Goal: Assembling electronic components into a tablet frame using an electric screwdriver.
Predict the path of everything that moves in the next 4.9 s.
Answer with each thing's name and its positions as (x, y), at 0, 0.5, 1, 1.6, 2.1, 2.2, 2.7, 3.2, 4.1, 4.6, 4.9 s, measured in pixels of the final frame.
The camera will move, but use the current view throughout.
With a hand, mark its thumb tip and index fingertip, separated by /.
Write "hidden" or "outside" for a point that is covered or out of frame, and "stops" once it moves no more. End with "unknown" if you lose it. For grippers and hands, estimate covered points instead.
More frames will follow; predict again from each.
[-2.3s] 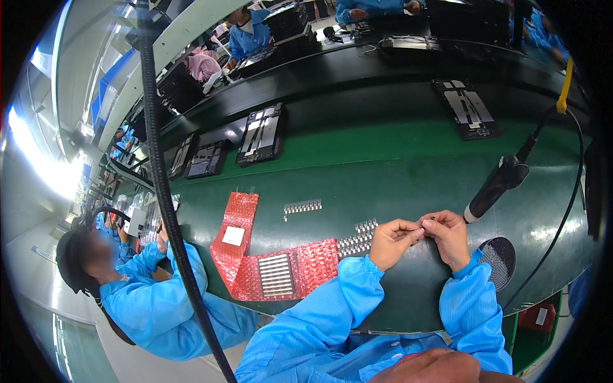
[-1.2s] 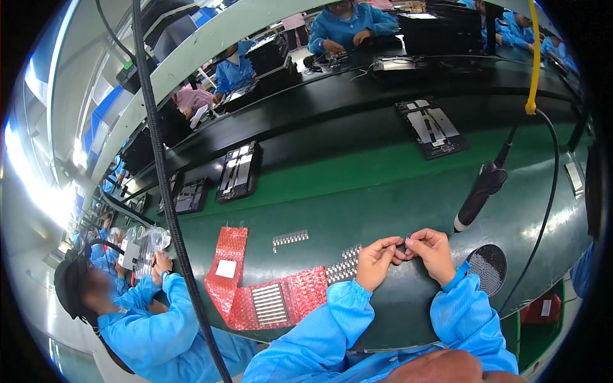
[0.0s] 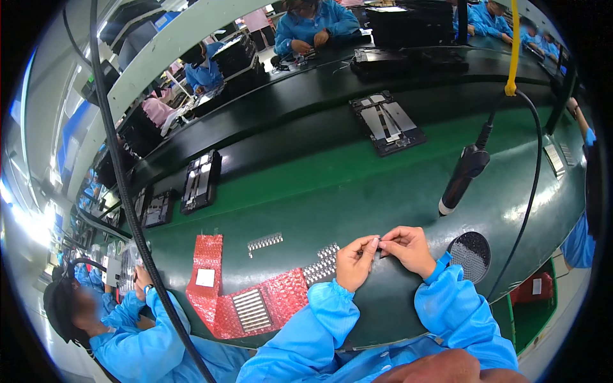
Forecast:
black electric screwdriver: (465, 176) (465, 176) (465, 176) (465, 176) (465, 176) (454, 182) (435, 228) (419, 236) (527, 195) (515, 211) (511, 205)
black tablet frame with silver panel: (387, 123) (387, 123) (387, 123) (387, 123) (387, 123) (387, 123) (387, 123) (370, 131) (434, 222) (414, 246) (411, 244)
left hand: (376, 242)/(377, 236) (359, 252)/(365, 233) (355, 244)/(353, 231) (378, 251)/(379, 243) (357, 232)/(359, 234) (354, 229)/(356, 229) (346, 211)/(353, 203) (338, 171)/(342, 147) (401, 273)/(418, 247) (406, 310)/(412, 289) (408, 309)/(415, 290)
right hand: (382, 243)/(383, 241) (385, 238)/(384, 230) (384, 242)/(384, 232) (378, 252)/(383, 236) (458, 190)/(492, 174) (451, 183)/(475, 159) (409, 244)/(419, 232) (408, 244)/(418, 221) (500, 205)/(505, 184) (487, 215)/(493, 205) (482, 211)/(488, 200)

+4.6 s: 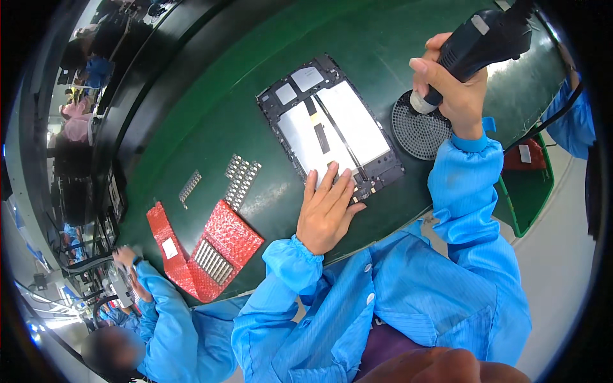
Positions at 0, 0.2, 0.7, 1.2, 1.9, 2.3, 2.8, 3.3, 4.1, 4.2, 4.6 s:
black electric screwdriver: (467, 53) (456, 43) (452, 44) (461, 55) (272, 56) (250, 63) (249, 65) (240, 80) (250, 90) (245, 90) (242, 94)
small dark metal component: hidden hidden hidden (290, 164) (293, 125) (289, 125) (290, 127) (286, 130) hidden hidden hidden
left hand: (356, 208)/(351, 183) (358, 206)/(355, 184) (343, 202)/(352, 189) (292, 172)/(287, 165) (289, 128)/(285, 127) (286, 127)/(287, 131) (284, 130)/(286, 132) (280, 132)/(284, 134) (245, 173)/(228, 170) (243, 173)/(226, 172) (239, 171)/(230, 168)
right hand: (416, 64)/(424, 47) (405, 58)/(412, 42) (399, 61)/(408, 45) (417, 58)/(423, 27) (244, 102)/(236, 70) (224, 113)/(220, 89) (224, 113)/(222, 89) (221, 129)/(215, 107) (224, 144)/(228, 129) (222, 143)/(227, 130) (220, 141)/(225, 126)

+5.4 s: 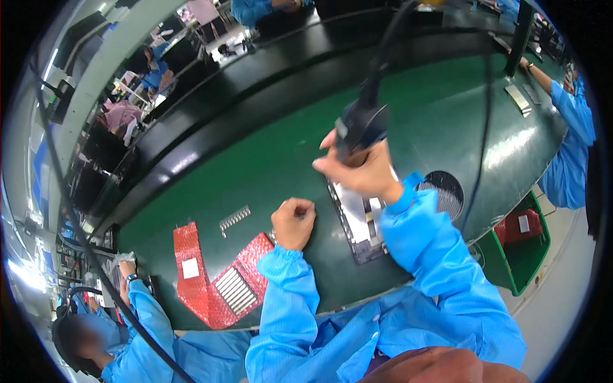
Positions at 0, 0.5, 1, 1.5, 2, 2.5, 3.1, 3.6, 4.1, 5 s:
black electric screwdriver: (359, 132) (483, 148) (470, 142) (466, 141) (373, 125) (339, 121) (334, 123) (330, 137) (327, 135) (340, 163)
black tablet frame with silver panel: (364, 206) (364, 206) (364, 206) (364, 206) (364, 206) (364, 206) (364, 206) (364, 206) (364, 206) (319, 115)
left hand: (311, 207)/(307, 205) (310, 194)/(306, 192) (313, 201)/(308, 198) (321, 204)/(317, 201) (335, 206)/(331, 203) (315, 192)/(316, 187) (313, 195)/(317, 187) (315, 203)/(319, 195) (317, 203)/(319, 195) (325, 155)/(317, 145)
right hand: (319, 162)/(326, 151) (455, 151)/(459, 135) (438, 149)/(445, 133) (432, 152)/(440, 137) (343, 143)/(343, 119) (311, 147)/(314, 132) (307, 151)/(310, 137) (303, 173)/(304, 155) (300, 170)/(306, 158) (339, 191)/(346, 177)

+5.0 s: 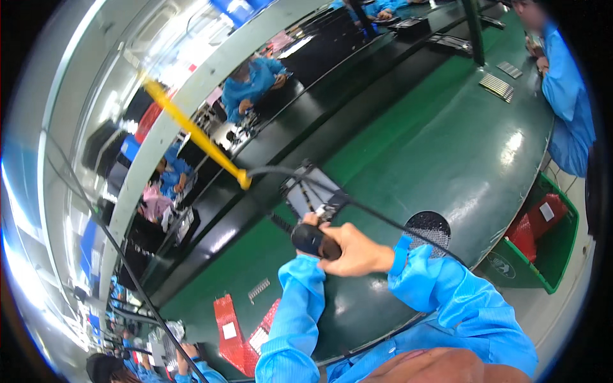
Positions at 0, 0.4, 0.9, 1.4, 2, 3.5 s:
black electric screwdriver: (315, 241) (321, 253) (320, 246) (339, 238) (393, 216) (400, 216)
black tablet frame with silver panel: (314, 193) (287, 186) (278, 199) stops
left hand: (327, 226)/(319, 219) (293, 210)/(288, 207) (338, 223)/(331, 212) (333, 242)/(336, 218) (371, 218)/(364, 210) (371, 217)/(365, 209)
right hand: (318, 262)/(322, 251) (330, 274)/(333, 260) (328, 263)/(328, 249) (334, 261)/(338, 234) (369, 245)/(370, 213) (373, 246)/(378, 218)

